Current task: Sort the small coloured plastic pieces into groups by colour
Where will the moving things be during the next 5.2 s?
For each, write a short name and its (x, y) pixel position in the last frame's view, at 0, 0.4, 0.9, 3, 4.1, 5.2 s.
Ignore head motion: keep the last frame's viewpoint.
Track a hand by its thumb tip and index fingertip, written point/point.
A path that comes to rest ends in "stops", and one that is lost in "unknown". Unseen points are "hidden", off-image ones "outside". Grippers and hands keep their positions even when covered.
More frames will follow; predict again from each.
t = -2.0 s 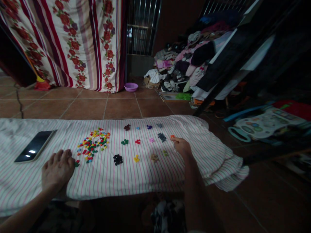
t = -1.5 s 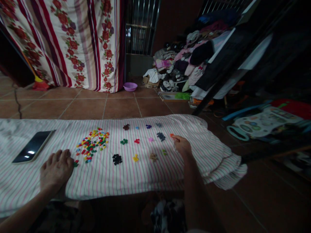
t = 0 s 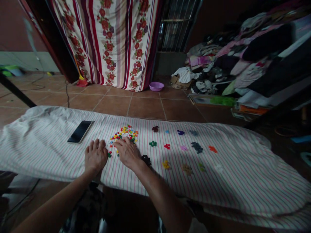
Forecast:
right hand: (118, 148)/(112, 146) (112, 150)/(107, 151) (112, 147)/(108, 146) (224, 155)/(219, 149) (222, 151)/(220, 146) (122, 149)/(118, 148)

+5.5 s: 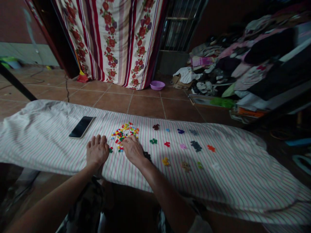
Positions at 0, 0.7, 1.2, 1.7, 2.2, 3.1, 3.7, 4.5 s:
left hand: (105, 144)/(104, 137) (106, 144)/(105, 136) (107, 143)/(105, 136) (108, 152)/(109, 143) (113, 153)/(112, 142) (108, 149)/(105, 141) stops
right hand: (122, 145)/(119, 146) (126, 140)/(120, 137) (121, 144)/(114, 135) (125, 145)/(118, 139) (131, 164)/(125, 158) (127, 150)/(122, 149) (122, 151)/(120, 148) (119, 149)/(119, 148)

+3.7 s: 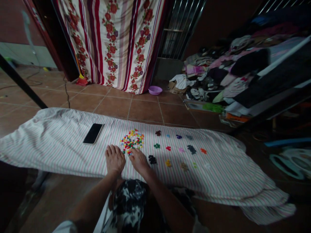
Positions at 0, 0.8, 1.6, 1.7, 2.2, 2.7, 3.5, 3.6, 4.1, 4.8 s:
small red plastic piece: hidden hidden (135, 151) (140, 148) (171, 147) (171, 150) (169, 149) (169, 150) (169, 150) hidden
right hand: (131, 156)/(129, 153) (129, 154)/(128, 153) (135, 153)/(133, 151) (141, 152)/(138, 148) (174, 149)/(169, 147) (174, 152)/(169, 148) (168, 149)/(166, 148) (168, 149)/(166, 148) (168, 150)/(166, 145) (175, 151)/(170, 145)

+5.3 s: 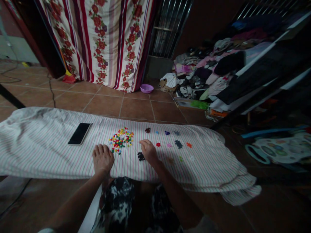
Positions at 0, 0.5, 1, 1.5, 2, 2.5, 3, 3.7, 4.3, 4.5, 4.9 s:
small yellow plastic piece: hidden hidden (116, 146) (121, 146) (155, 153) (157, 158) (158, 158) hidden hidden hidden hidden
right hand: (143, 145)/(138, 143) (118, 152)/(115, 152) (116, 150)/(115, 150) (122, 148)/(121, 147) (157, 155)/(154, 152) (160, 161)/(155, 156) (161, 161)/(157, 156) (157, 158)/(152, 153) (124, 150)/(120, 147) (122, 148)/(118, 146) (121, 148)/(117, 145)

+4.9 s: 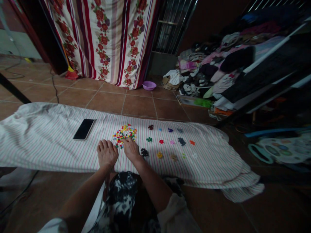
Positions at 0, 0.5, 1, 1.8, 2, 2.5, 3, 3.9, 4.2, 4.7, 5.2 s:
small yellow plastic piece: hidden (124, 140) (124, 142) (159, 145) (162, 151) (160, 154) (161, 154) hidden hidden hidden hidden
right hand: (125, 144)/(121, 141) (123, 143)/(122, 143) (124, 144)/(123, 144) (160, 148)/(157, 145) (164, 152)/(162, 149) (163, 155)/(160, 154) (160, 156)/(159, 153) (159, 153)/(158, 153) (160, 153)/(158, 153) (159, 153)/(157, 152) (158, 152)/(159, 149)

